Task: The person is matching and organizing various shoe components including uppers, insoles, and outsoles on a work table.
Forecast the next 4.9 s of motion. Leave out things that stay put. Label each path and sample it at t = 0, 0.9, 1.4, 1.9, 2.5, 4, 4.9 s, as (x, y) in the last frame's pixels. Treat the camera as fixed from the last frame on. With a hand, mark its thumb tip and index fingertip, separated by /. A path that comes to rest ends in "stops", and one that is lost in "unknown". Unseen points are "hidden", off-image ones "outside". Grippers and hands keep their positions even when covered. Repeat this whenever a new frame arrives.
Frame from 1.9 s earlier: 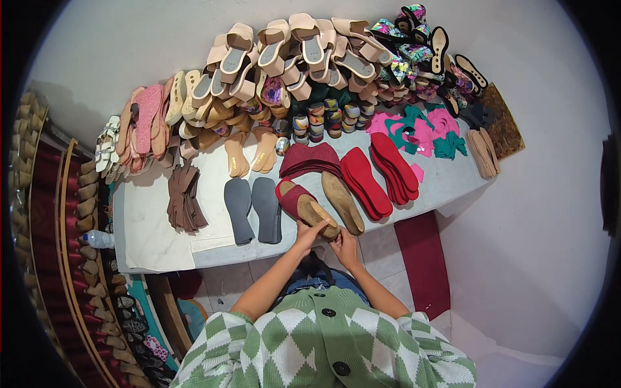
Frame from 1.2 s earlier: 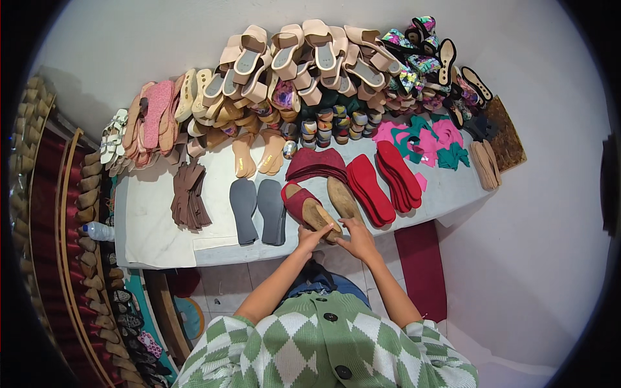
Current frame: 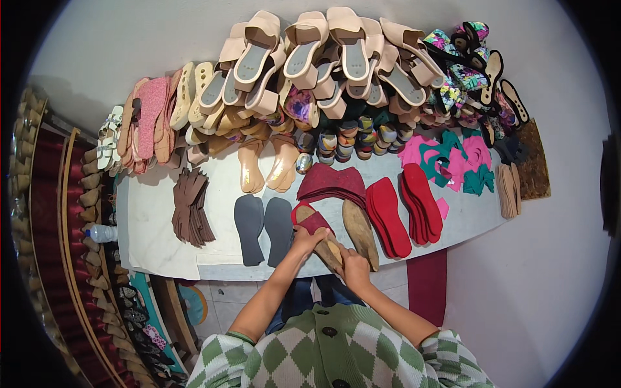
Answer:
wooden shoe last: (329, 250) (326, 243) (324, 243) (325, 242) (324, 242) (335, 253) (332, 198)
left hand: (329, 233)/(301, 226) (293, 210)/(296, 202) (295, 214)/(296, 205) (291, 219)/(297, 204) (291, 220)/(295, 204) (294, 211)/(291, 204) (299, 234)/(293, 225)
right hand: (337, 269)/(341, 245) (321, 254)/(329, 230) (321, 255)/(329, 233) (322, 254)/(329, 232) (320, 253)/(329, 232) (346, 274)/(354, 254) (346, 220)/(353, 199)

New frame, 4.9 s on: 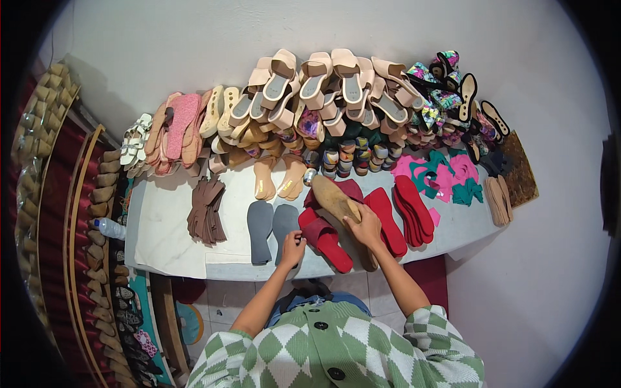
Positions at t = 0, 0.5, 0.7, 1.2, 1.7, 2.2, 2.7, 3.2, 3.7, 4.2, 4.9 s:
red slide sandal with maroon strap: (325, 241) (325, 240) (325, 240) (325, 240) (323, 240) (324, 240) (323, 240) (322, 240) (322, 240) (316, 242) (311, 245)
wooden shoe last: (336, 200) (332, 207) (332, 209) (337, 212) (347, 219) (361, 221) (371, 227) (370, 228) (366, 227) (353, 236) (338, 246)
left hand: (305, 240)/(299, 232) (328, 250)/(322, 251) (331, 257)/(326, 260) (340, 261)/(335, 261) (342, 263)/(333, 259) (345, 265)/(332, 260) (345, 265)/(330, 260) (346, 267)/(335, 276) (340, 260)/(342, 267) (326, 269)/(327, 278) (307, 271)/(306, 279)
right hand: (347, 219)/(353, 202) (340, 226)/(348, 209) (340, 228)/(350, 214) (344, 231)/(355, 221) (352, 240)/(364, 232) (370, 238)/(380, 231) (379, 242)/(388, 234) (380, 242)/(388, 235) (376, 242)/(385, 233) (358, 252)/(369, 244) (338, 265)/(349, 260)

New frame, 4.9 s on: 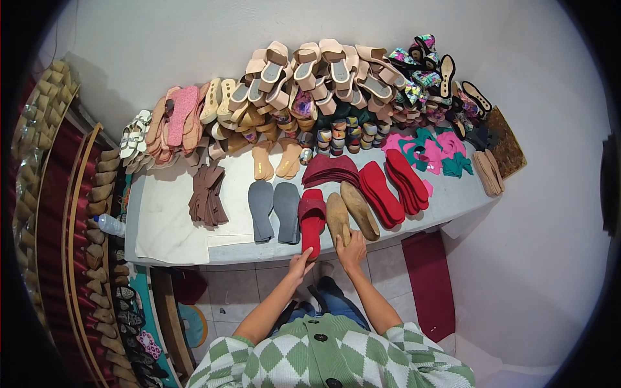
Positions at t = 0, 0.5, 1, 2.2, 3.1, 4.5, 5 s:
red slide sandal with maroon strap: (311, 222) (310, 222) (310, 226) (303, 223) (304, 231) (223, 314) (176, 365)
left hand: (309, 248)/(309, 257) (308, 250)/(310, 252) (308, 252)/(311, 256) (291, 251)/(295, 254) (291, 257)/(292, 260) (229, 346)/(234, 346) outside
right hand: (340, 237)/(350, 231) (333, 222)/(337, 216) (314, 204)/(318, 181) (318, 190)/(318, 190) (317, 201)/(322, 200) (220, 277)/(219, 277) (161, 333)/(160, 332)

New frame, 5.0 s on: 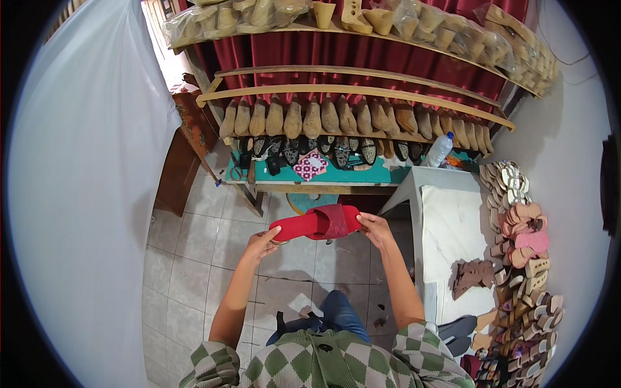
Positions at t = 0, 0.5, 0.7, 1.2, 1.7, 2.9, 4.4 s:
red slide sandal with maroon strap: (315, 224) (319, 132) (311, 104) (279, 86) (248, 91) (222, 91) (211, 94)
left hand: (278, 229)/(276, 236) (284, 136)/(280, 152) (279, 113)/(277, 130) (258, 97)/(259, 109) (234, 97)/(236, 110) (216, 95)/(217, 108) (207, 97)/(210, 114)
right hand: (358, 218)/(356, 215) (360, 121)/(363, 123) (347, 89)/(350, 91) (306, 70)/(304, 69) (272, 73)/(270, 71) (255, 70)/(252, 67) (258, 80)/(251, 74)

